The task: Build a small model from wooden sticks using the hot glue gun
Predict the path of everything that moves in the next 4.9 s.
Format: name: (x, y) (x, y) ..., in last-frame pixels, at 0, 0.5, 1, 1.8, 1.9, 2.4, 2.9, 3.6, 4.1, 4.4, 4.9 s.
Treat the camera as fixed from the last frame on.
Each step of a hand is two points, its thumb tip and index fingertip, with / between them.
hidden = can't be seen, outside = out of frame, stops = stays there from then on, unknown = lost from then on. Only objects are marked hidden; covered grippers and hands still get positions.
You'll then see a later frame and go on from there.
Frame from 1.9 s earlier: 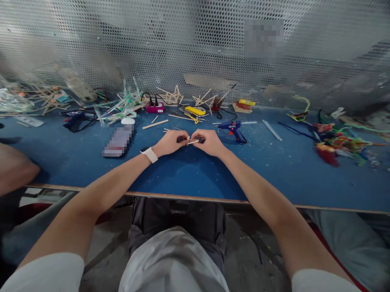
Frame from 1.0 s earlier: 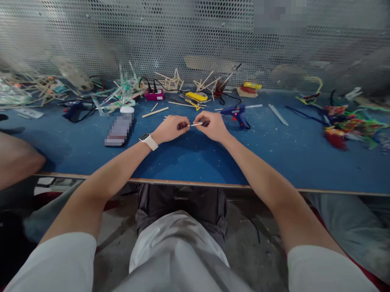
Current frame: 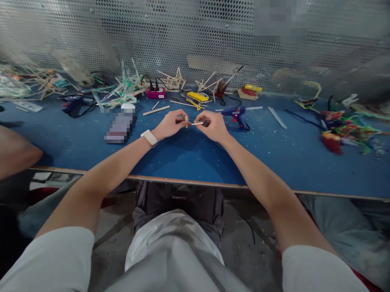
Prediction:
right hand: (194, 124)/(196, 124) (195, 126)/(195, 125) (195, 125)/(196, 125) (195, 126)/(195, 126) (194, 126)/(195, 126) (193, 127)/(194, 127) (192, 127)/(194, 128) (191, 124)/(193, 125) (192, 120)/(194, 121) (192, 121)/(194, 121) (203, 113)/(203, 111)

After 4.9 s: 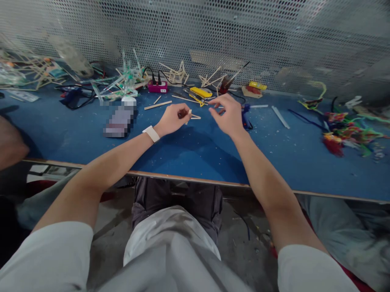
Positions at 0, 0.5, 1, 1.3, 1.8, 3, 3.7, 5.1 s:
blue hot glue gun: (245, 114) (245, 114) (241, 110) (235, 105) (219, 110) (212, 113) stops
pair of short thin wooden sticks: (196, 117) (196, 125) (192, 125) (190, 131) stops
right hand: (206, 110)/(206, 108) (238, 98)/(245, 90) (231, 120)/(237, 113) (222, 110)/(227, 110) (208, 111)/(209, 119) (206, 111)/(212, 121) (205, 112)/(212, 122) (205, 112)/(213, 124)

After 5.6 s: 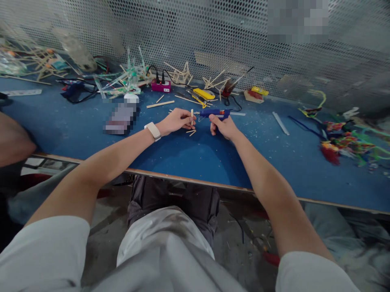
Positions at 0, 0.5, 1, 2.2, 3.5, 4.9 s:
blue hot glue gun: (216, 114) (215, 115) (215, 115) (236, 110) (240, 118) (240, 118)
pair of short thin wooden sticks: (191, 132) (191, 132) (191, 132) (191, 132) (190, 132) (205, 115)
right hand: (207, 113)/(215, 125) (207, 114)/(214, 129) (207, 114)/(212, 126) (221, 114)/(228, 118) (192, 133)/(187, 133) (202, 115)/(205, 114)

